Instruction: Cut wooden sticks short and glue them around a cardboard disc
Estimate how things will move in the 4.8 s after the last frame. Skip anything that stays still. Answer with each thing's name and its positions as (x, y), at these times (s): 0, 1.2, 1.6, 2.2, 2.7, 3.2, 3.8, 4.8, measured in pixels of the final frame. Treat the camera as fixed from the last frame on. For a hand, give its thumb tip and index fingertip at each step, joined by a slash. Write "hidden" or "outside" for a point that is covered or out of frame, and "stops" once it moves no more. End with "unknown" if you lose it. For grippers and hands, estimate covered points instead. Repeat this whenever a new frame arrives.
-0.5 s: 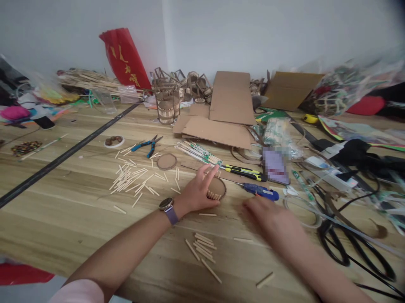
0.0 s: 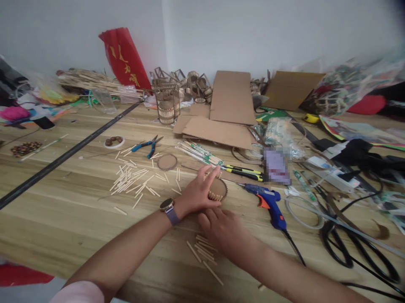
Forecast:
blue hot glue gun: (268, 199) (268, 199) (268, 199) (268, 199) (268, 199) (269, 199) (270, 198) (268, 208)
right hand: (207, 221)/(205, 224) (226, 199)/(225, 202) (227, 198)/(224, 201) (226, 198)/(225, 202) (226, 198)/(225, 201) (238, 187)/(235, 185) (265, 206)/(270, 207) (259, 213)/(259, 227)

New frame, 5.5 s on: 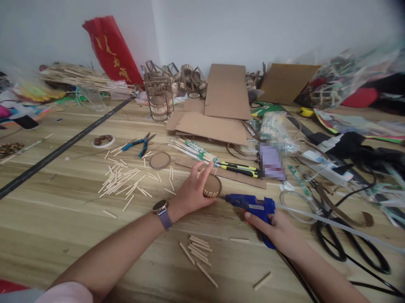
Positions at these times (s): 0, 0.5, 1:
right hand: (243, 213)/(245, 218) (240, 213)/(234, 206) (239, 213)/(234, 209)

